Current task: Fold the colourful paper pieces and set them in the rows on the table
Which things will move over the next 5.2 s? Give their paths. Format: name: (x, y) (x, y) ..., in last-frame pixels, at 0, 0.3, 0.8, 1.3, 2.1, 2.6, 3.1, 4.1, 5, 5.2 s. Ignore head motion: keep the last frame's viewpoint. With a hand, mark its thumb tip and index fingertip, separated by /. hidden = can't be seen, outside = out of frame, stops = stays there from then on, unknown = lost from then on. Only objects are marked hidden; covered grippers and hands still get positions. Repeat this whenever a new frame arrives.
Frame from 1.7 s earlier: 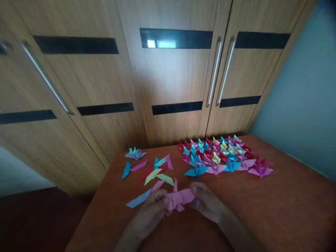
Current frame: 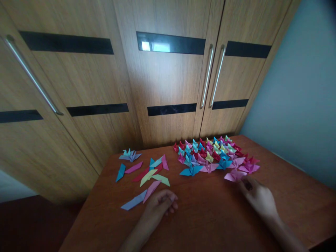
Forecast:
lavender paper crane: (132, 157) (132, 157) (132, 157) (132, 157) (132, 157) (132, 157) (133, 163) (174, 188) (177, 194) (178, 192)
left hand: (174, 194)/(177, 200) (174, 194)/(176, 201) (174, 194)/(176, 201) (175, 195)/(176, 201) (153, 177)/(155, 177) (126, 153)/(122, 154) (128, 164)/(124, 159) (170, 194)/(172, 192) (170, 198)/(173, 201) (167, 199)/(169, 202)
right hand: (240, 183)/(241, 183) (237, 179)/(237, 179) (240, 178)/(242, 180) (239, 176)/(242, 178) (191, 182)/(191, 186) (176, 189)/(177, 194) (176, 190)/(177, 194) (178, 187)/(177, 189) (188, 190)/(186, 195) (190, 185)/(191, 192)

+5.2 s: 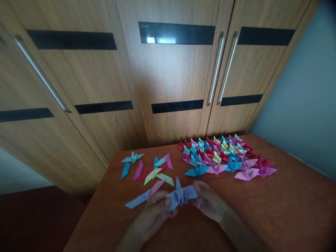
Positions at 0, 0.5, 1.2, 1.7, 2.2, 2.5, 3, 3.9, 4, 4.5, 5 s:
lavender paper crane: (182, 196) (177, 186) (190, 189) (228, 178) stops
mint paper crane: (133, 158) (133, 158) (133, 158) (133, 158) (133, 158) (133, 158) (133, 158) (134, 158) (135, 158) (170, 184) (176, 196)
left hand: (171, 201)/(172, 204) (170, 190)/(172, 195) (181, 199)/(181, 207) (183, 201)/(184, 209) stops
right hand: (195, 187)/(196, 194) (196, 174)/(199, 185) (197, 193)/(198, 197) (234, 184)/(236, 184) (232, 181)/(235, 183) (232, 181)/(234, 182) (215, 186)/(215, 188) (177, 190)/(178, 196) (177, 190)/(179, 196) (188, 183)/(181, 181) (180, 195)/(178, 197)

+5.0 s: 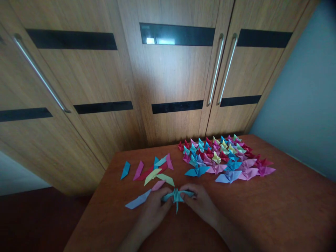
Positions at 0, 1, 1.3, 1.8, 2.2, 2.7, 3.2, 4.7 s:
mint paper crane: (177, 196) (177, 194) (179, 196) (179, 190) (178, 187) (203, 186) (207, 180) (212, 180)
blue paper boat: (125, 170) (125, 170) (125, 170) (125, 170) (125, 170) (125, 170) (125, 170) (138, 175)
left hand: (173, 199)/(177, 204) (171, 191)/(172, 199) (175, 197)/(175, 201) (171, 195)/(171, 201) (175, 194)/(174, 199) (181, 200)/(181, 206) (181, 201)/(181, 205) (137, 178)/(141, 172)
right hand: (181, 195)/(179, 198) (186, 193)/(186, 199) (185, 196)/(184, 201) (194, 180)/(196, 193) (191, 191)/(193, 196) (208, 193)/(208, 195) (214, 184)/(215, 187) (170, 189)/(165, 182)

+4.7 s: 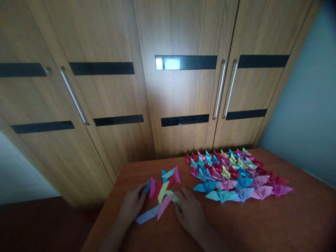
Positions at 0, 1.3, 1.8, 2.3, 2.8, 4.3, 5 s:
light green paper boat: (174, 197) (174, 201) (184, 202) (195, 214) (231, 216) (230, 213) (230, 213)
lavender paper boat: (148, 215) (144, 223) (144, 223) (144, 223) (144, 223) (145, 218) (185, 204)
left hand: (146, 190)/(150, 184) (172, 199)/(173, 197) (179, 208)/(179, 215) (185, 215)/(190, 213) outside/(233, 223) (145, 215)/(147, 208) (182, 203)/(182, 202)
right hand: (179, 204)/(174, 195) (182, 201)/(179, 203) (186, 195)/(185, 199) (201, 207)/(201, 206) (236, 212)/(234, 206) (178, 208)/(176, 213) (187, 196)/(186, 204)

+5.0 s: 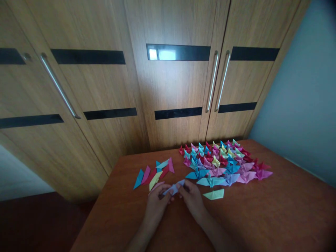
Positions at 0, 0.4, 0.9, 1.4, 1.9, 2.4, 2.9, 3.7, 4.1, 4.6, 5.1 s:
lavender paper boat: (174, 188) (180, 191) (205, 204) (236, 191) (235, 191) (237, 191) stops
light pink paper boat: (156, 190) (156, 190) (156, 190) (156, 190) (156, 190) (156, 190) (159, 189) (173, 193) (175, 193) (203, 201) (259, 188)
left hand: (174, 189)/(174, 188) (175, 191)/(178, 192) (191, 205)/(191, 208) (190, 205)/(190, 208) (189, 205)/(190, 208) (172, 191)/(174, 191) (157, 193)/(159, 189) (170, 191)/(174, 193) (174, 194)/(174, 197) (189, 206)/(189, 209) (195, 209)/(196, 213)
right hand: (178, 183)/(178, 190) (184, 186)/(181, 194) (210, 196)/(208, 201) (243, 188)/(245, 190) (241, 187)/(244, 186) (221, 188)/(219, 186) (177, 192)/(174, 195) (175, 192)/(174, 193) (176, 192)/(176, 196) (207, 198)/(206, 203) (265, 187)/(267, 184)

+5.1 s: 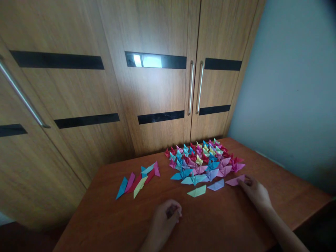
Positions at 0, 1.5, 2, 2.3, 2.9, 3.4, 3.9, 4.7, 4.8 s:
yellow paper boat: (140, 186) (141, 185) (141, 192) (140, 187) (155, 192) (155, 194) (191, 192) (250, 174) (250, 173)
blue paper boat: (122, 188) (124, 181) (122, 183) (122, 188) stops
magenta paper boat: (156, 169) (155, 168) (151, 180) (149, 182) (152, 183) stops
red paper boat: (150, 177) (150, 178) (146, 188) (143, 191) stops
left hand: (179, 210)/(181, 213) (138, 191)/(136, 180) (138, 197)/(142, 184) (135, 193)/(141, 184) (154, 199)/(154, 184) (157, 196)/(158, 199) (185, 198)/(187, 199) (181, 201)/(181, 202) (181, 201)/(181, 202)
right hand: (240, 179)/(243, 176) (154, 183)/(153, 173) (152, 203)/(151, 184) (152, 206)/(150, 186) (159, 187)/(159, 193) (156, 193)/(157, 198) (197, 188)/(197, 195) (253, 171)/(258, 170) (253, 171)/(258, 170)

